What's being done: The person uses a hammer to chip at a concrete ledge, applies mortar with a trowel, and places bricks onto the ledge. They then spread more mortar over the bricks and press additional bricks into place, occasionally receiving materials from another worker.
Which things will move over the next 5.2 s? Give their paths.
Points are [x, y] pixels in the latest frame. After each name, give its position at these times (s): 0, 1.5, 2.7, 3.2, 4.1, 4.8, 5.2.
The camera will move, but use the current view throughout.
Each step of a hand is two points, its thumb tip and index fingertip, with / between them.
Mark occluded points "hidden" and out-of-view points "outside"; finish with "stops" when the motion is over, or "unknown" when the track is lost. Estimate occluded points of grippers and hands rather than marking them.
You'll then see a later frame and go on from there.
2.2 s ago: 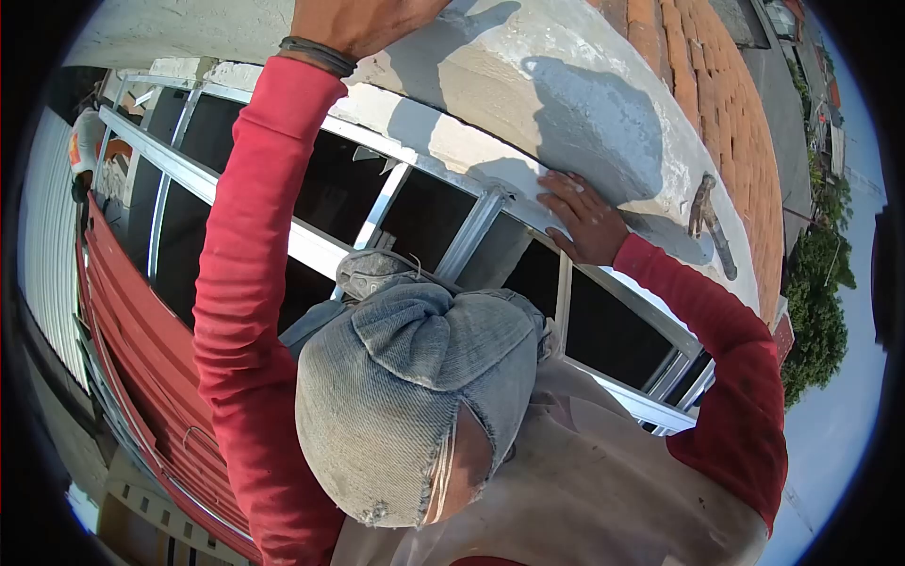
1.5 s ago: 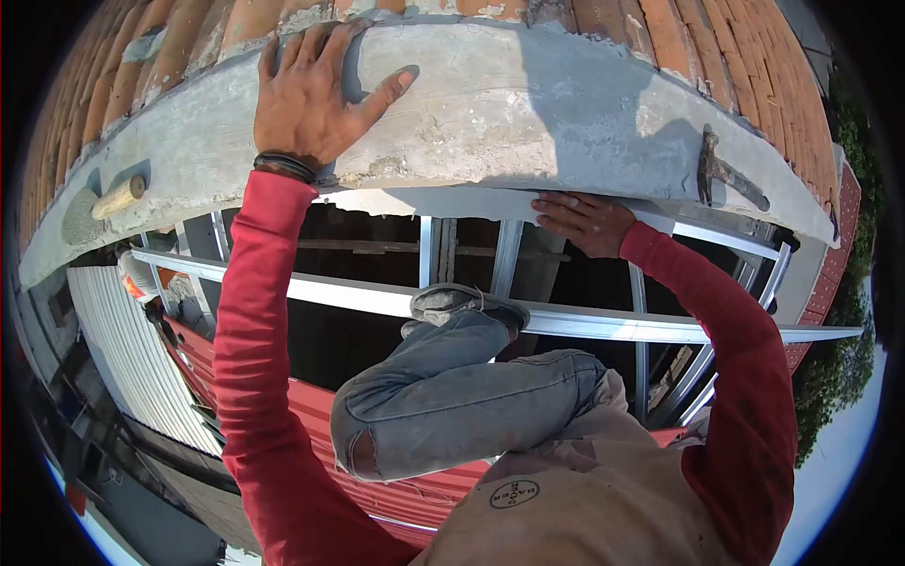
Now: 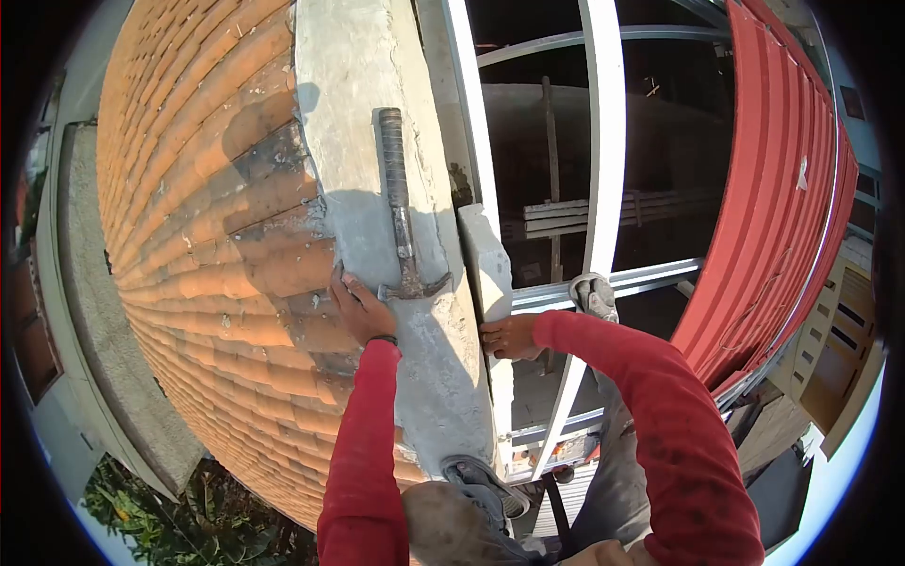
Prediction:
long rough white block: [489, 283] [459, 311] [460, 300] [463, 312] [461, 306] [483, 300] [478, 276]
left hand: [350, 276]/[339, 264] [531, 228]/[517, 223] [528, 212]/[510, 210] [528, 213]/[506, 212] [528, 225]/[511, 226] [530, 230]/[521, 226] [433, 139]/[370, 112]
right hand: [509, 354]/[501, 350] [498, 384]/[494, 403] [501, 381]/[497, 400] [495, 385]/[498, 407] [508, 371]/[504, 385] unknown

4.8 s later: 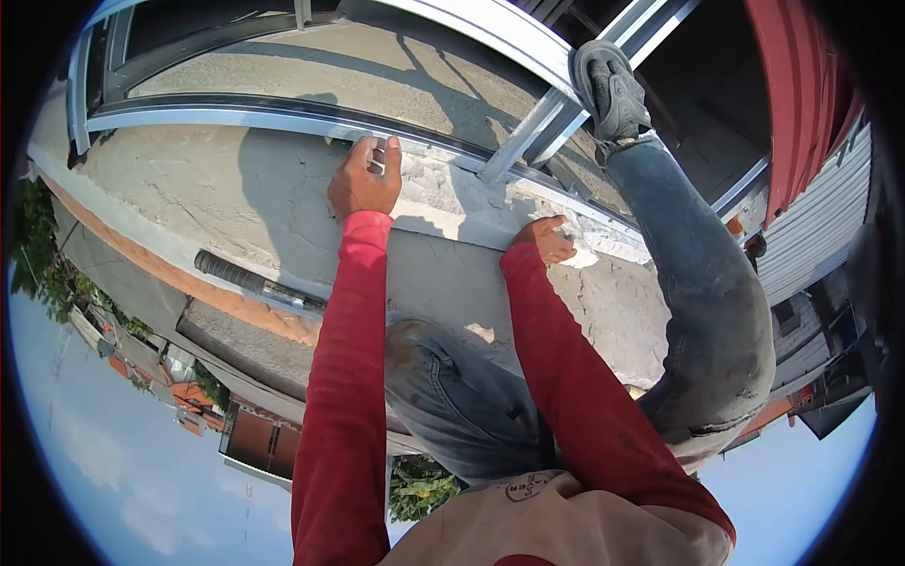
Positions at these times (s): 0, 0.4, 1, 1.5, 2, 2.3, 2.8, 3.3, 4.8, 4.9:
long rough white block: [460, 207] [448, 176] stops
left hand: [387, 144]/[379, 147] [211, 269]/[191, 295] [229, 233]/[197, 268] stops

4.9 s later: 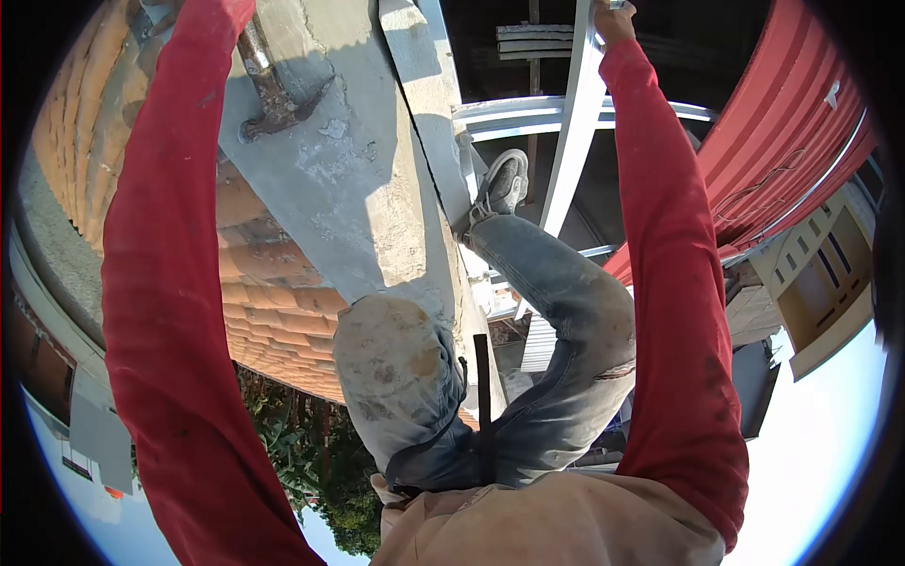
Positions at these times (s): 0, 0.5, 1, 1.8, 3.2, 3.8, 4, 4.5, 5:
claw hammer with black grip: [263, 71] [263, 71] [263, 71] [263, 71] [263, 71] [263, 71] [263, 71] [263, 71] [428, 106]
right hand: outside/[625, 3] outside/[624, 4] outside/[624, 6] outside/[623, 15] outside/[620, 24] outside/[619, 21] stops

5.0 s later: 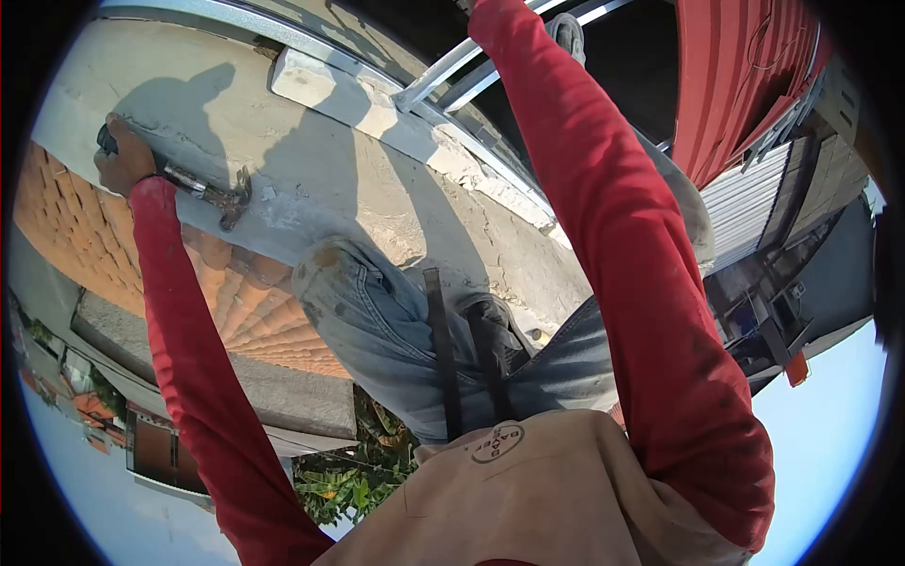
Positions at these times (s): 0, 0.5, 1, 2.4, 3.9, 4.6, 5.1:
claw hammer with black grip: [269, 162] [402, 112] [397, 152] [463, 177] [388, 138] [267, 100] [81, 161]

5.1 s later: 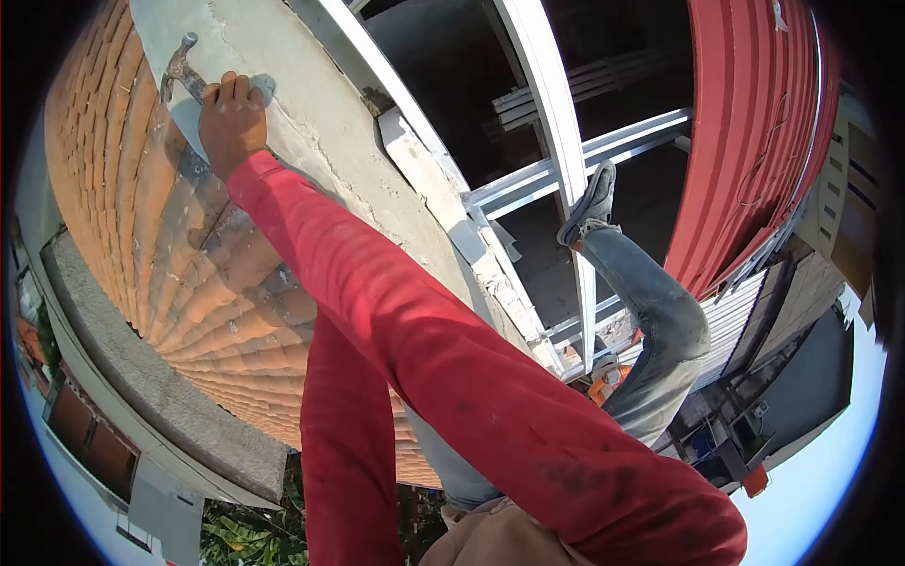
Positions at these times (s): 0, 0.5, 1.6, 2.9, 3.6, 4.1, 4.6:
claw hammer with black grip: [198, 85] [215, 104] stops
left hand: [326, 184]/[302, 176] [307, 167]/[282, 176] [321, 157]/[275, 172] [328, 154]/[269, 180] [318, 136]/[249, 157] [398, 158]/[340, 165] [663, 329]/[664, 313]
right hand: [214, 110]/[224, 88] [561, 207]/[563, 216] [543, 172]/[570, 157] [539, 434]/[537, 439] [553, 473]/[543, 470] [550, 468]/[541, 467] [561, 461]/[551, 471]

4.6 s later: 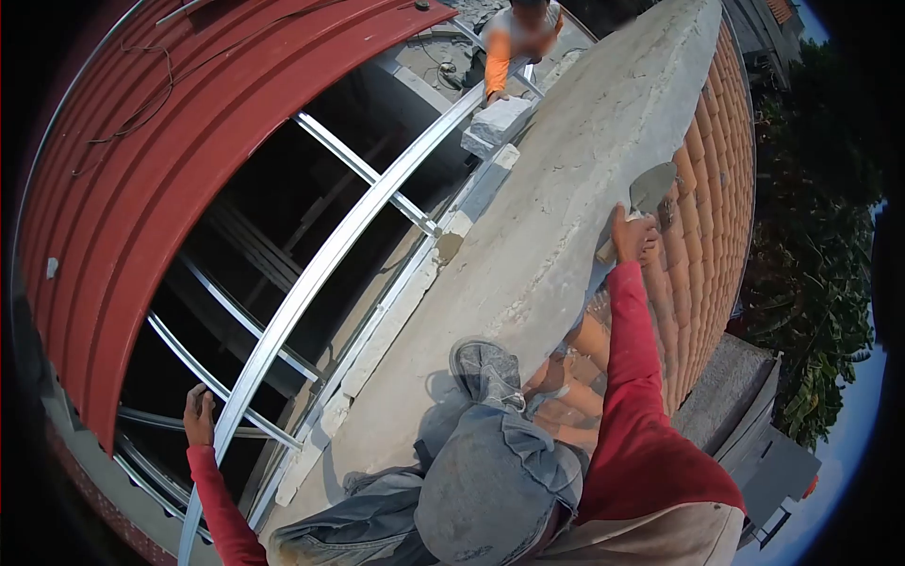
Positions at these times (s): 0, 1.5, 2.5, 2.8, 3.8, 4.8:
light grey brick: hidden [328, 282] outside outside outside outside
light grey brick: hidden [335, 241] [231, 543] [236, 530] [271, 515] [274, 515]
trowel with wooden handle: [648, 192] [582, 328] hidden hidden hidden hidden
left hand: [208, 398]/[205, 390] [255, 450]/[256, 405] outside outside outside outside
right hand: [622, 204]/[652, 216] [432, 278]/[394, 253] [219, 548]/[233, 537] [230, 538]/[225, 521] [271, 509]/[261, 509] [271, 517]/[266, 523]

